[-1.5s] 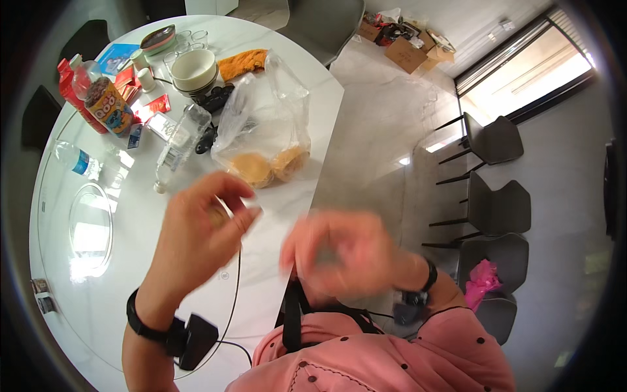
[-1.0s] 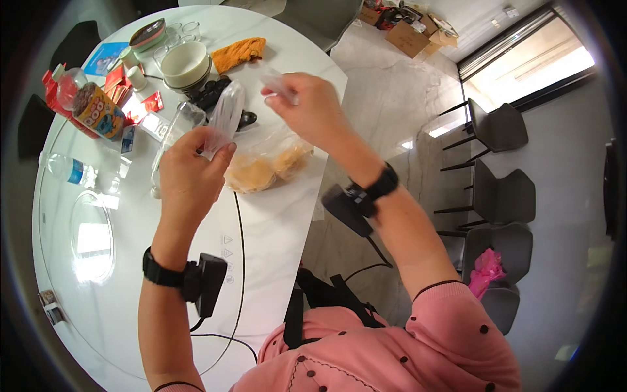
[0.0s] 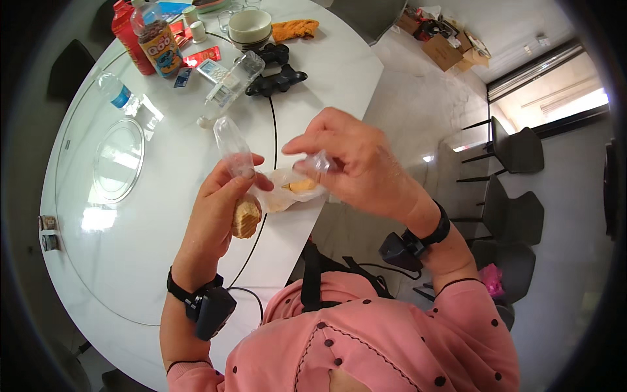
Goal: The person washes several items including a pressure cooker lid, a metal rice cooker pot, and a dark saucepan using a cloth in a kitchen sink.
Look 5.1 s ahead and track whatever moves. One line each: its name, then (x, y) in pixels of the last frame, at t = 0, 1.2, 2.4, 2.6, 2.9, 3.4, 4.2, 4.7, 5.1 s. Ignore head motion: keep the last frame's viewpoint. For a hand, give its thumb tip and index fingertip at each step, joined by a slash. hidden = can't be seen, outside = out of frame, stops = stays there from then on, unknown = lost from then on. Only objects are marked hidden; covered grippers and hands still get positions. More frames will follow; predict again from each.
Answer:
clear plastic bag of pastries: (289, 186) (273, 148) (273, 148) hidden hidden hidden hidden hidden hidden
piece of yellow pastry: (246, 217) (254, 349) outside outside outside outside outside outside outside
left hand: (248, 166)/(259, 164) (232, 338)/(235, 333) outside outside outside outside outside outside unknown
right hand: (306, 164)/(298, 151) (251, 250)/(230, 249) outside outside outside outside unknown

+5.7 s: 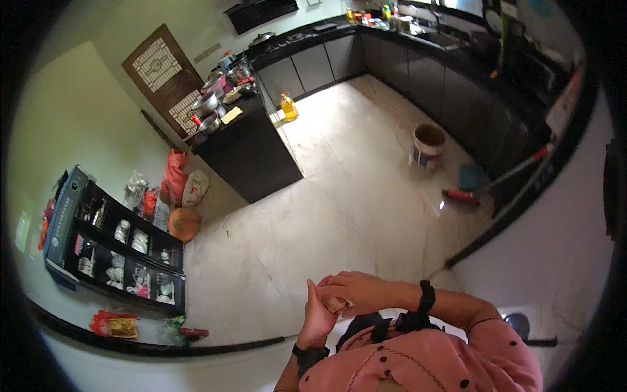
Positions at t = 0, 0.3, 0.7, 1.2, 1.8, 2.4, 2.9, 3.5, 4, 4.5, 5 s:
piece of yellow pastry: (335, 304) (321, 217) (307, 155) (278, 122) (259, 97) (232, 110) (229, 121) (229, 107) stops
steel pressure cooker lid with black handle: (235, 94) (235, 94) (235, 94) (235, 94) (235, 94) (235, 94) (235, 94) (235, 94) (235, 88) (231, 84) (213, 81)
red cloth: hidden (244, 80) (244, 80) (244, 80) (244, 80) (244, 80) (244, 80) (242, 80) (243, 87) (235, 92) (234, 101)
left hand: (307, 282)/(335, 277) (307, 204)/(326, 206) (295, 157)/(309, 159) (280, 123)/(281, 130) (263, 98)/(262, 101) (236, 112)/(228, 112) (232, 123)/(225, 123) (253, 94)/(246, 100) (250, 89)/(249, 96) (253, 86)/(250, 90) (247, 84)/(244, 89)
right hand: (342, 314)/(321, 294) (324, 224)/(309, 203) (309, 159)/(300, 145) (281, 124)/(272, 117) (262, 98)/(256, 92) (287, 83)/(283, 83) (277, 79)/(273, 79) (249, 80)/(244, 78) (248, 87)/(243, 85) (237, 92)/(235, 92) (241, 99)/(235, 101)

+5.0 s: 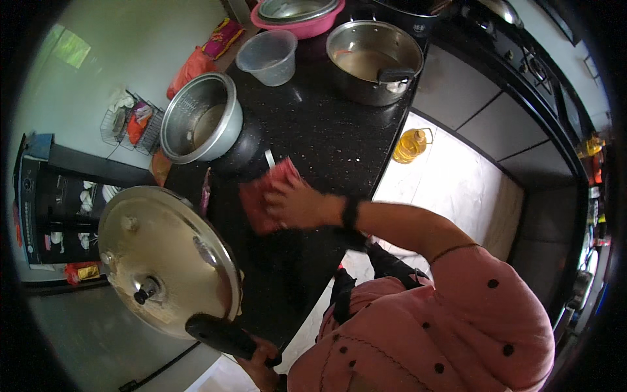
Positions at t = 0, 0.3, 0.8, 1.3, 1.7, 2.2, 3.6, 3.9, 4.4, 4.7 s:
steel pressure cooker lid with black handle: (168, 263) (144, 286) (144, 308) (146, 301) (154, 298) (151, 320) (151, 319) (173, 284) (231, 227) (338, 226)
red cloth: (268, 197) (310, 223) (239, 160) (261, 259) (296, 131) (278, 244) (313, 226) (326, 113) (344, 180) (417, 286)
left hand: (265, 346)/(253, 338) (244, 349)/(231, 343) (242, 361)/(241, 363) (256, 362)/(237, 353) (260, 367)/(246, 356) (230, 372)/(222, 367) (228, 370)/(229, 372) (256, 356)/(252, 359) (280, 332)/(271, 328) (311, 342)/(305, 330)
right hand: (283, 226)/(268, 212) (340, 238)/(317, 226) (248, 176)/(233, 162) (290, 276)/(268, 272) (314, 147)/(300, 131) (299, 266)/(277, 254) (334, 239)/(317, 230) (338, 128)/(329, 113) (356, 201)/(346, 190) (423, 295)/(419, 286)

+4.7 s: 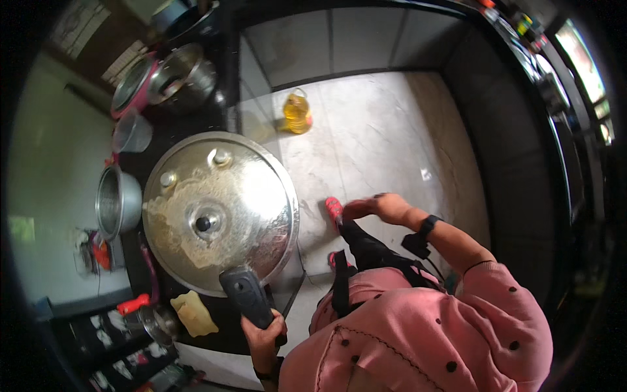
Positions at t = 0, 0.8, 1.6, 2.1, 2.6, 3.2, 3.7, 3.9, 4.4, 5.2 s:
steel pressure cooker lid with black handle: (220, 214) (254, 197) (299, 238) (296, 263) (374, 228) (412, 229) (422, 226) (423, 223) (415, 240) (412, 243)
red cloth: (359, 209) (428, 284) (394, 368) (455, 347) (553, 215) (491, 270) (465, 282) stops
left hand: (279, 318)/(267, 311) (241, 304)/(239, 296) (211, 278)/(224, 261) (194, 288)/(207, 272) (205, 261)/(223, 245) (256, 220)/(276, 210) (297, 229)/(309, 217) (303, 231)/(310, 216) (314, 240)/(325, 225) (316, 240)/(324, 225)
right hand: (372, 211)/(362, 207) (428, 285)/(429, 276) (386, 383)/(405, 372) (448, 370)/(468, 345) (555, 223)/(566, 202) (489, 274)/(517, 248) (409, 283)/(417, 271) (414, 271)/(422, 267) (406, 264)/(413, 253) (365, 257)/(398, 240)

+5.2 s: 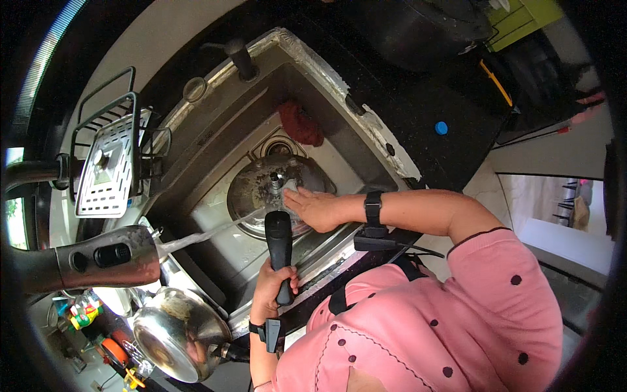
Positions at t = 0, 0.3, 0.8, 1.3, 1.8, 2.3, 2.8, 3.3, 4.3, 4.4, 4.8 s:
steel pressure cooker lid with black handle: (278, 196) (266, 197) (262, 209) (254, 211) (266, 206) (280, 202) stops
small grey scouring cloth: (290, 191) (297, 182) (265, 205) (267, 174) (268, 206) (250, 215) (242, 162) (250, 147) (262, 162) (271, 157) (259, 180)
left hand: (294, 268)/(286, 262) (290, 272)/(282, 261) (279, 285)/(282, 274) (273, 280)/(278, 268) (297, 279)/(288, 270) (298, 285)/(285, 272) (298, 282)/(283, 272) (299, 281)/(276, 268) (297, 280)/(278, 268) stops
right hand: (308, 214)/(288, 192) (313, 206)/(294, 186) (296, 223)/(269, 208) (280, 203)/(275, 193) (291, 223)/(269, 213) (279, 228)/(253, 216) (261, 196)/(242, 185) (256, 168)/(250, 165) (260, 172)/(262, 172) (272, 184)/(270, 180) (270, 209)/(260, 194)

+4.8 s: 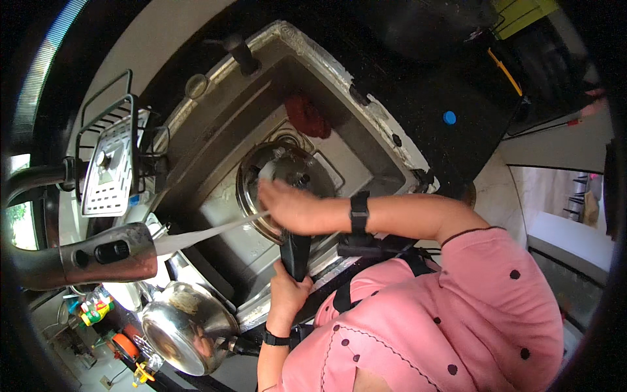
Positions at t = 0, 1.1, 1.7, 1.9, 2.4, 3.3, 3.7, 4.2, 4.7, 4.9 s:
steel pressure cooker lid with black handle: (286, 193) (282, 190) (288, 188) (289, 192) (291, 192) (271, 201) (276, 204) (276, 198) (277, 203) (279, 202)
small grey scouring cloth: (266, 174) (255, 167) (245, 193) (253, 144) (255, 168) (277, 185) (286, 169) (284, 188) (279, 167) (266, 144)
left hand: (303, 274)/(286, 264) (308, 276)/(285, 261) (308, 277)/(284, 261) (308, 277)/(286, 259) (304, 276)/(289, 264) (300, 285)/(288, 273) (301, 289)/(288, 274) (302, 283)/(289, 268) (300, 299)/(286, 279) (301, 301)/(286, 278)
right hand: (279, 204)/(267, 189) (264, 170)/(259, 168) (265, 210)/(251, 207) (260, 179)/(256, 176) (262, 201)/(254, 181) (296, 211)/(280, 201) (300, 191)/(281, 184) (299, 209)/(282, 201) (293, 170)/(279, 171) (275, 147)/(262, 145)

